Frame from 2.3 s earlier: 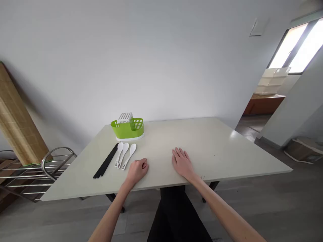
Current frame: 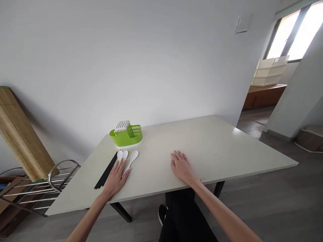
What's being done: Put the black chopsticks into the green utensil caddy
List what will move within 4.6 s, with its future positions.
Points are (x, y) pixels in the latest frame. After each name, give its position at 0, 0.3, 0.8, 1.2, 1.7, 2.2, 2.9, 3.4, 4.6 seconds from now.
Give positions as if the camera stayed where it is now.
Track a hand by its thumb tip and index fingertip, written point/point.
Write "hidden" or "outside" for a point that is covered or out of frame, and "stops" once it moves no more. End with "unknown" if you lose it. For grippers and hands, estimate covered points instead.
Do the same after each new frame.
bunch of three white spoons: (125, 160) (124, 161) (136, 156) (173, 151) (189, 150) (188, 151) (188, 152) (190, 150) (191, 153)
pair of black chopsticks: (106, 170) (106, 170) (106, 170) (106, 170) (106, 170) (106, 170) (125, 163) (148, 160) (153, 164)
pair of black chopsticks: (107, 170) (107, 170) (107, 170) (107, 170) (107, 170) (107, 170) (126, 163) (149, 160) (155, 164)
pair of black chopsticks: (109, 171) (109, 171) (109, 171) (109, 171) (109, 171) (109, 171) (127, 163) (150, 160) (157, 164)
left hand: (128, 171)/(126, 159) (128, 171)/(129, 161) (140, 167)/(140, 160) (179, 164)/(178, 154) (200, 168)/(195, 152) (127, 167)/(125, 159) (126, 172)/(125, 163) (151, 169)/(148, 160) (125, 137)/(123, 125)

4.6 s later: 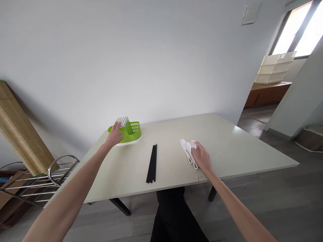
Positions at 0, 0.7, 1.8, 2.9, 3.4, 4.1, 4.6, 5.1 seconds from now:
green utensil caddy: (127, 133) (157, 128) (166, 127) stops
pair of black chopsticks: (151, 163) (151, 163) (152, 163) (151, 165) (151, 165) (140, 160) (139, 155) (144, 148)
left hand: (122, 135)/(121, 122) (153, 129)/(155, 117) (151, 158)/(147, 148) (152, 161)/(151, 153) (152, 161)/(150, 156) (142, 157)/(140, 160) (141, 151)/(138, 154) unknown
right hand: (194, 148)/(193, 143) (194, 148)/(194, 141) (194, 150)/(195, 143) (196, 150)/(196, 144) (196, 150)/(196, 145) (199, 152)/(201, 146) (197, 150)/(200, 145) (197, 150)/(198, 148)

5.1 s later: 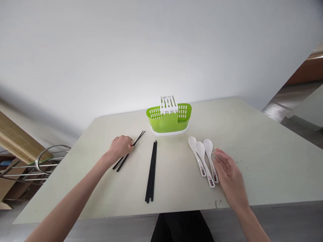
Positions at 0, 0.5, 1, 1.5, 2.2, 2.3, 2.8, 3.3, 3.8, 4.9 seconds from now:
pair of black chopsticks: (136, 154) (144, 147) (160, 153) (159, 157) (159, 157) (159, 157) (153, 156) (115, 85) (156, 100) (157, 108)
right hand: (215, 162)/(214, 155) (192, 169)/(187, 164) (169, 165)/(163, 162) (169, 170)/(165, 165) (169, 170)/(165, 166) (169, 170)/(165, 166) (167, 173)/(161, 167) (168, 175)/(162, 168) (168, 172)/(163, 168) (164, 174)/(162, 171)

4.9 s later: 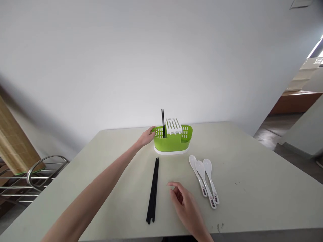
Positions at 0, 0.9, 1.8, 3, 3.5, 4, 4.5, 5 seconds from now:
pair of black chopsticks: (153, 190) (154, 188) (122, 177) (162, 165) (163, 168) (164, 169) (163, 169) (148, 108)
left hand: (156, 132)/(155, 126) (156, 176)/(150, 175) (122, 176)/(120, 181) (159, 156)/(158, 159) (159, 160)/(159, 163) (159, 160)/(160, 163) (157, 159)/(157, 162) (151, 109)/(146, 111)
right hand: (170, 189)/(167, 186) (172, 190)/(167, 186) (172, 191)/(167, 190) (181, 182)/(172, 181) (175, 187)/(170, 180) (175, 186)/(171, 180) (177, 185)/(171, 176) (176, 186)/(172, 175)

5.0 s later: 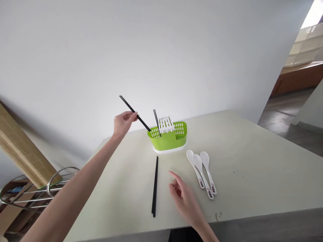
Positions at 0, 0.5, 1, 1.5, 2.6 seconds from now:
pair of black chopsticks: (135, 114) (154, 124) (155, 124) (158, 125) (158, 125)
pair of black chopsticks: (155, 186) (155, 186) (155, 186) (155, 186) (136, 164)
left hand: (138, 113)/(136, 116) (156, 125)/(153, 126) (157, 125)/(155, 126) (145, 142)/(145, 144) (140, 164)/(140, 165)
right hand: (170, 184)/(168, 173) (170, 183)/(166, 175) (169, 184)/(166, 178) (168, 185)/(167, 181) (168, 186)/(168, 183)

